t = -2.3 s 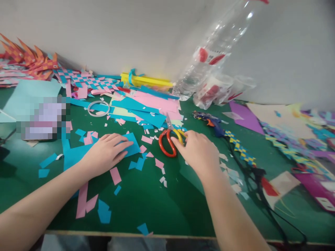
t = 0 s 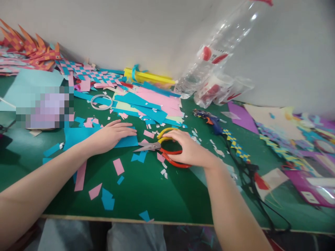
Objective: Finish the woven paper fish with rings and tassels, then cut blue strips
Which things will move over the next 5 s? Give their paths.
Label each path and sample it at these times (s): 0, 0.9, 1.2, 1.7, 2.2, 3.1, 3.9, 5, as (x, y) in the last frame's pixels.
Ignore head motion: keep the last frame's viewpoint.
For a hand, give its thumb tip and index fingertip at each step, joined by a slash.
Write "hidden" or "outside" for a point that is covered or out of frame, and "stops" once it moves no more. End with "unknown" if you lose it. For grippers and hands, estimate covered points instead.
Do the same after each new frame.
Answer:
red and yellow handled scissors: (163, 147) (157, 149) (158, 150) (168, 148) (163, 147) (156, 146) (162, 148) (152, 148)
folded blue paper sheet: (101, 138) (102, 139) (103, 139) (114, 141) (115, 138) (116, 138) (126, 137) (125, 135)
left hand: (124, 135)/(137, 136) (123, 135)/(137, 137) (123, 134)/(137, 138) (130, 133)/(143, 131) (128, 134)/(140, 135) (128, 133)/(141, 136) (136, 130)/(141, 135) (125, 133)/(139, 134)
right hand: (167, 154)/(161, 140) (160, 157)/(154, 141) (163, 158)/(156, 143) (169, 155)/(165, 141) (165, 155)/(162, 140) (160, 154)/(153, 139) (167, 156)/(161, 145) (155, 156)/(151, 143)

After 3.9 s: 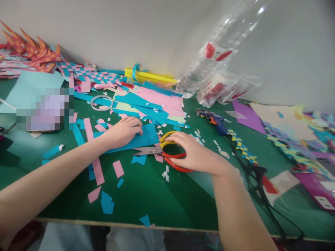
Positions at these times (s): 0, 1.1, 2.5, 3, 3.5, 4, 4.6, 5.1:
red and yellow handled scissors: (163, 150) (153, 150) (150, 147) (159, 151) (158, 150) (154, 148) (149, 149) (143, 151)
folded blue paper sheet: (126, 139) (125, 136) (126, 137) (133, 137) stops
left hand: (136, 131)/(141, 136) (125, 134)/(139, 135) (126, 134)/(141, 135) (134, 134)/(144, 133) (131, 135)/(144, 140) stops
right hand: (168, 158)/(162, 147) (156, 158)/(152, 144) (154, 154)/(149, 142) (164, 158)/(160, 146) (162, 156)/(158, 145) (160, 155)/(155, 143) (153, 156)/(149, 145) (149, 159)/(141, 148)

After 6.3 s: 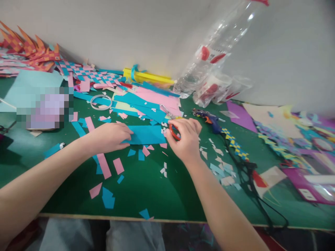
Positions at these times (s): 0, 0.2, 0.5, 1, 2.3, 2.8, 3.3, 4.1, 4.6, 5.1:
folded blue paper sheet: (138, 135) (137, 133) (141, 136) (134, 111) (134, 127) (141, 128) (157, 112) (171, 123) (165, 121) (166, 121)
left hand: (130, 145)/(131, 141) (122, 135)/(120, 140) (127, 136)/(123, 140) (126, 117)/(121, 118) (135, 126)/(132, 134) (146, 144)/(147, 137) (141, 141)/(137, 120) (132, 122)/(127, 111) (137, 129)/(132, 119) (137, 131)/(133, 130)
right hand: (170, 130)/(169, 124) (177, 128)/(173, 125) (181, 128)/(180, 123) (172, 128)/(157, 120) (140, 155)/(143, 112) (148, 151)/(157, 111) (140, 133)/(139, 132) (154, 125)/(153, 123) (150, 124)/(149, 123) (152, 124)/(150, 124)

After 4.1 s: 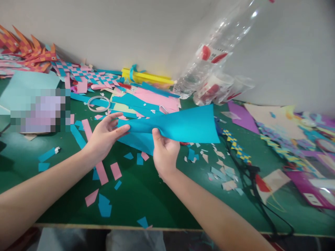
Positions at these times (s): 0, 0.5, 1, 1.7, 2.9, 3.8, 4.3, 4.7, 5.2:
folded blue paper sheet: (170, 126) (164, 125) (165, 124) (166, 124) (150, 119) (144, 116) (141, 118) (148, 116) (169, 125)
left hand: (130, 125)/(125, 114) (135, 133)/(130, 122) (135, 134)/(131, 133) (135, 131)/(132, 132) (124, 121)/(121, 123) (113, 117)/(113, 117) (112, 120)/(111, 121) (117, 122)/(115, 125) (130, 133)/(129, 136)
right hand: (153, 129)/(151, 126) (149, 128)/(148, 126) (151, 127)/(149, 127) (151, 127)/(149, 129) (170, 115)/(169, 116) (171, 114)/(168, 120) (168, 114)/(166, 121) (193, 110)/(179, 115) (130, 140)/(128, 141)

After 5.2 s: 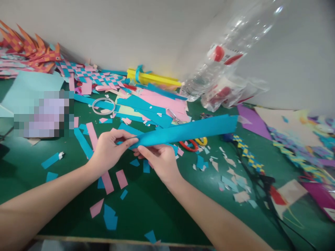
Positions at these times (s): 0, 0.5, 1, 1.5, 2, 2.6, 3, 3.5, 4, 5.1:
folded blue paper sheet: (181, 132) (192, 128) (190, 130) (184, 135) (174, 135) (156, 125) (148, 122) (129, 111) (102, 128) (133, 120)
left hand: (137, 140)/(135, 143) (141, 143)/(139, 146) (141, 144)/(139, 147) (137, 140)/(134, 143) (134, 138)/(129, 141) (124, 130)/(119, 133) (116, 122)/(116, 121) (138, 141)/(137, 136) (139, 142)/(131, 154) (39, 92)/(69, 107)
right hand: (138, 148)/(135, 148) (138, 151)/(136, 152) (139, 151)/(134, 159) (147, 140)/(143, 143) (152, 136)/(152, 134) (177, 120)/(174, 129) (178, 119)/(174, 129) (158, 133)/(157, 135) (145, 147)/(144, 148) (158, 131)/(162, 138)

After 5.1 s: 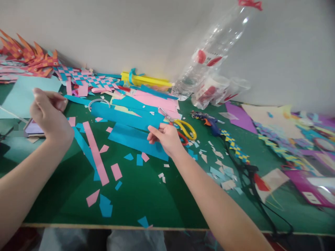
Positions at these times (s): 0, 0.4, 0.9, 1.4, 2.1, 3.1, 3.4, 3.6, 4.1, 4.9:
red and yellow handled scissors: (178, 128) (178, 128) (178, 128) (177, 128) (181, 125) (168, 144) (167, 145) (167, 144) (167, 146) (158, 147)
folded blue paper sheet: (126, 117) (129, 124) (124, 131) (123, 133) (118, 136) (115, 136) (116, 137) (116, 138) (116, 139) (115, 141)
left hand: (41, 93)/(67, 106) (113, 130)/(122, 122) (123, 133)/(125, 126) (119, 130)/(121, 130) (123, 134)/(126, 130) (123, 137)/(130, 138) (128, 142)/(133, 138) (128, 144)/(136, 140) (129, 144)/(139, 140) (120, 139)/(138, 136)
right hand: (148, 126)/(153, 133) (147, 128)/(155, 137) (176, 121)/(175, 120) (175, 130)/(181, 127) (172, 132)/(182, 121) (168, 151)/(166, 135) (168, 152)/(163, 138) (170, 151)/(166, 137) (172, 152)/(165, 139) (163, 154)/(157, 139)

